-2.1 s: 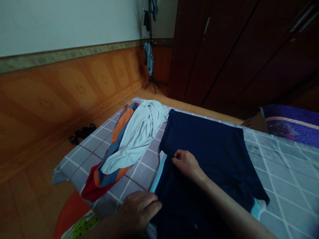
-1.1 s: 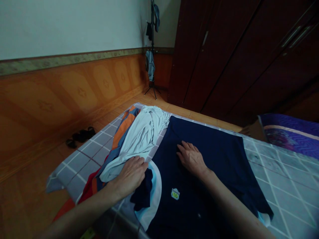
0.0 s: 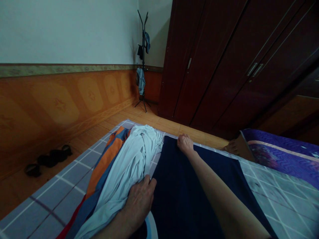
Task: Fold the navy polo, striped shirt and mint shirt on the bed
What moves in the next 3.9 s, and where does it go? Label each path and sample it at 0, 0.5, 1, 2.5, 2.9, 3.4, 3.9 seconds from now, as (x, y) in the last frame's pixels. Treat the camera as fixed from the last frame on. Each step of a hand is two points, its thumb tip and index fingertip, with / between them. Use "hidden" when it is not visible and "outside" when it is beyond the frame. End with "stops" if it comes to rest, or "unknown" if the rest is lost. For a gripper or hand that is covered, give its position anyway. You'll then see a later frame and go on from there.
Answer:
navy polo shirt: (194, 199) (199, 213) (211, 235) (212, 232) (213, 233) (215, 234) (215, 232)
left hand: (146, 192)/(154, 186) (148, 189)/(153, 185) outside outside outside outside outside
right hand: (176, 140)/(178, 138) (167, 151)/(168, 144) (145, 225)/(147, 224) (162, 216)/(165, 220) outside outside (169, 213)/(169, 211)

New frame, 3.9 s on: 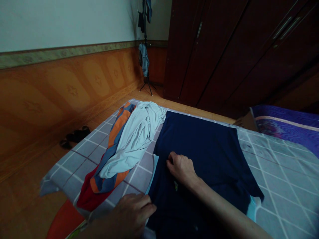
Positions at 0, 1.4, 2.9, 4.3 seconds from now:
navy polo shirt: (203, 170) (195, 179) stops
left hand: (150, 219)/(155, 212) (174, 167)/(174, 148) (187, 158)/(186, 143) (155, 229)/(163, 218)
right hand: (169, 160)/(170, 160) (202, 178)/(206, 161) (216, 215)/(215, 188) outside

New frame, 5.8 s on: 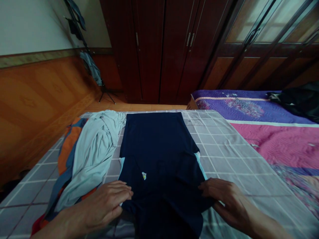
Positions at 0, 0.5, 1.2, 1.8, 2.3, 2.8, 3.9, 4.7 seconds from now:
navy polo shirt: (159, 166) (159, 167) (158, 142) (158, 142) (157, 140) (158, 145) stops
left hand: (116, 204)/(133, 203) (121, 204)/(130, 208) (137, 126)/(135, 123) (135, 131)/(127, 126) (132, 147)/(129, 141) (126, 157)/(127, 146) (144, 123)/(144, 122) (145, 123)/(146, 122)
right hand: (215, 199)/(200, 199) (213, 203)/(197, 199) (178, 124)/(178, 126) (186, 129)/(189, 125) (190, 146)/(188, 141) (197, 156)/(194, 151) (173, 124)/(173, 125) (173, 125)/(168, 124)

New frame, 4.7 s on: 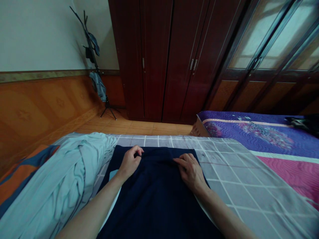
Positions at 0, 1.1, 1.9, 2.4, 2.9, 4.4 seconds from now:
navy polo shirt: (157, 190) (158, 194) (152, 196) stops
left hand: (138, 157)/(139, 156) (172, 152)/(171, 151) (150, 192)/(156, 171) (137, 186)/(136, 166) (140, 188)/(148, 172) (130, 237)/(141, 202)
right hand: (180, 163)/(172, 159) (181, 163)/(174, 162) (184, 162)/(179, 155) (167, 178)/(167, 161) (158, 196)/(156, 171) (169, 233)/(169, 201)

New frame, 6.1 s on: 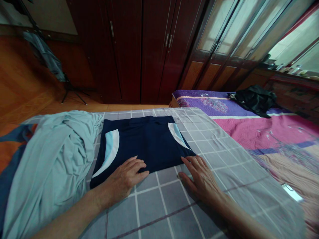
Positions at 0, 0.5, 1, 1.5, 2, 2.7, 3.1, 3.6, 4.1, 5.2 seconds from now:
navy polo shirt: (144, 146) (144, 146) (144, 146) (144, 146) (144, 146) (144, 146) (146, 146) (141, 146) (125, 151) (113, 149)
left hand: (132, 175)/(150, 174) (137, 175)/(147, 178) (142, 179)/(150, 178) (136, 173)/(139, 175) (132, 178)/(134, 178) (116, 182)/(110, 187) (113, 183)/(103, 189) (112, 150)/(108, 157) (79, 132)/(82, 131) (86, 180)/(101, 162)
right hand: (180, 173)/(180, 159) (177, 170)/(174, 164) (153, 181)/(152, 180) (179, 162)/(177, 160) (173, 183)/(170, 162) (182, 161)/(181, 151) (186, 145)/(189, 144) (180, 142)/(180, 145) (115, 137)/(114, 137) (141, 163)/(134, 165)

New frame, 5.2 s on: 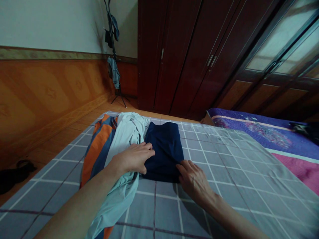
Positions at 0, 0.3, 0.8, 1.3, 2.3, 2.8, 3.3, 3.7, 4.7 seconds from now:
navy polo shirt: (162, 151) (166, 151) (169, 153) (182, 172) (192, 178) (190, 176) (191, 176) stops
left hand: (143, 169)/(153, 159) (148, 158)/(152, 161) (154, 175)/(158, 172) (189, 224)/(196, 211) (176, 137)/(173, 139) (168, 148)/(163, 148) (168, 145)/(167, 143) (189, 172)/(189, 147) (194, 183)/(198, 159)
right hand: (184, 173)/(177, 172) (193, 170)/(189, 168) (199, 179)/(191, 168) (223, 182)/(213, 175) (216, 171)/(214, 170) (214, 173)/(214, 171) (213, 179)/(214, 164) (204, 203)/(202, 172) (200, 165)/(199, 161)

